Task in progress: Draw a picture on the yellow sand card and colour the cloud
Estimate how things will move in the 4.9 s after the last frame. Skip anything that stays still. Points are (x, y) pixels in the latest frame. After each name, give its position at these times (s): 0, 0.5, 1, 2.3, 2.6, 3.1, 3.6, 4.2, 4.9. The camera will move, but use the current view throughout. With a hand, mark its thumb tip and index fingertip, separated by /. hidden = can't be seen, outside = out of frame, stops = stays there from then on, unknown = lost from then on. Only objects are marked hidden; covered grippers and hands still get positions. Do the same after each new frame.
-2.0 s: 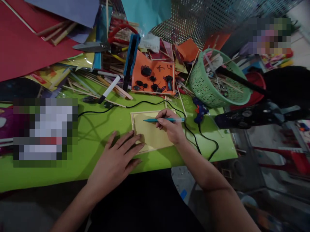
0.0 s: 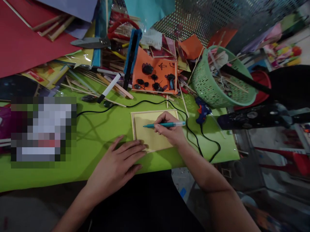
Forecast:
teal pen: (164, 125) (164, 125) (165, 123) (160, 121) (160, 120) (159, 121) (159, 120) (159, 121) (128, 97)
left hand: (138, 162)/(149, 152) (138, 163)/(148, 153) (149, 160)/(154, 146) (148, 160)/(155, 145) (148, 160)/(155, 145) (148, 160)/(155, 145) (148, 161)/(155, 144) (148, 160)/(155, 144) (148, 165)/(154, 149)
right hand: (153, 125)/(158, 125) (153, 125)/(157, 125) (154, 122)/(159, 122) (150, 121)/(154, 120) (149, 120)/(153, 121) (148, 121)/(153, 121) (149, 120)/(153, 120) (149, 120)/(153, 120) (126, 95)/(121, 95)

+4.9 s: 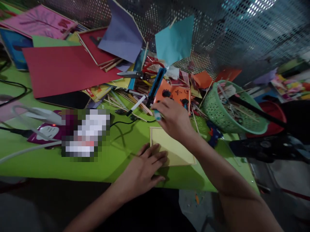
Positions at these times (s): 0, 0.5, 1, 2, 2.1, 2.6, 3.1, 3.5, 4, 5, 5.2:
teal pen: (157, 114) (129, 97) stops
white marker: (138, 104) (138, 104) (139, 116) (164, 136) (166, 138) (188, 136) (181, 134) (176, 135) (174, 136) stops
black marker cap: (129, 113) (129, 113) (134, 121) (146, 150) (149, 151) (155, 151) (160, 163) stops
left hand: (163, 178)/(169, 163) (163, 177)/(168, 163) (155, 161)/(158, 152) (148, 152)/(147, 158) (151, 154)/(147, 162) (155, 155)/(150, 167) (159, 163)/(160, 164) stops
right hand: (155, 112)/(150, 112) (135, 97)/(130, 96) (140, 113)/(138, 114) (155, 145)/(150, 143) (159, 141)/(154, 148) (192, 129)/(184, 139) (177, 133)/(175, 131) (168, 134)/(171, 134) (167, 134)/(168, 135) stops

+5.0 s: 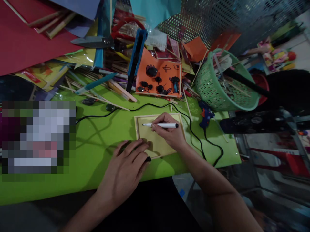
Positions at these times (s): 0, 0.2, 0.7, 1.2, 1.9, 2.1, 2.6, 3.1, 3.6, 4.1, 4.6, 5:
white marker: (161, 125) (161, 125) (162, 124) (164, 124) (165, 124) (166, 124) (166, 123) (166, 123) (167, 122) (168, 122) stops
right hand: (151, 125)/(155, 125) (151, 125)/(155, 125) (153, 123)/(156, 123) (155, 123)/(158, 124) (156, 123)/(159, 124) (157, 123)/(160, 125) (157, 123)/(160, 124) (157, 122)/(161, 123) (158, 121)/(161, 122) (160, 120)/(163, 122) stops

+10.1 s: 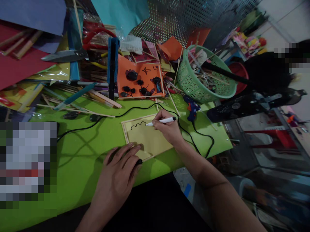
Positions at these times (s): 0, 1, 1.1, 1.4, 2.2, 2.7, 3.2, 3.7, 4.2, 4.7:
white marker: (162, 121) (162, 121) (162, 121) (162, 122) (163, 123) (163, 123) (162, 124) (161, 125) (159, 126) (158, 127)
right hand: (153, 122)/(157, 124) (153, 122)/(157, 124) (154, 122)/(157, 124) (154, 123)/(158, 124) (156, 124)/(160, 125) (154, 124)/(159, 126) (153, 126)/(157, 127) (151, 126)/(156, 128) (149, 127)/(153, 128) (149, 128)/(152, 129)

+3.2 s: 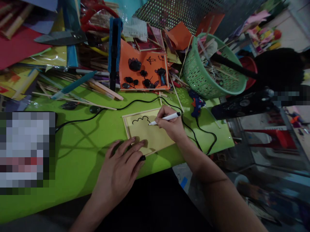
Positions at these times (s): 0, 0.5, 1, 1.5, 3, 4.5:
white marker: (165, 119) (164, 119) (161, 121) (161, 122) (156, 124) (149, 125)
right hand: (156, 120)/(160, 122) (154, 121)/(158, 122) (152, 121)/(156, 123) (151, 122)/(155, 124) (146, 125)/(150, 127) (138, 127)/(143, 127)

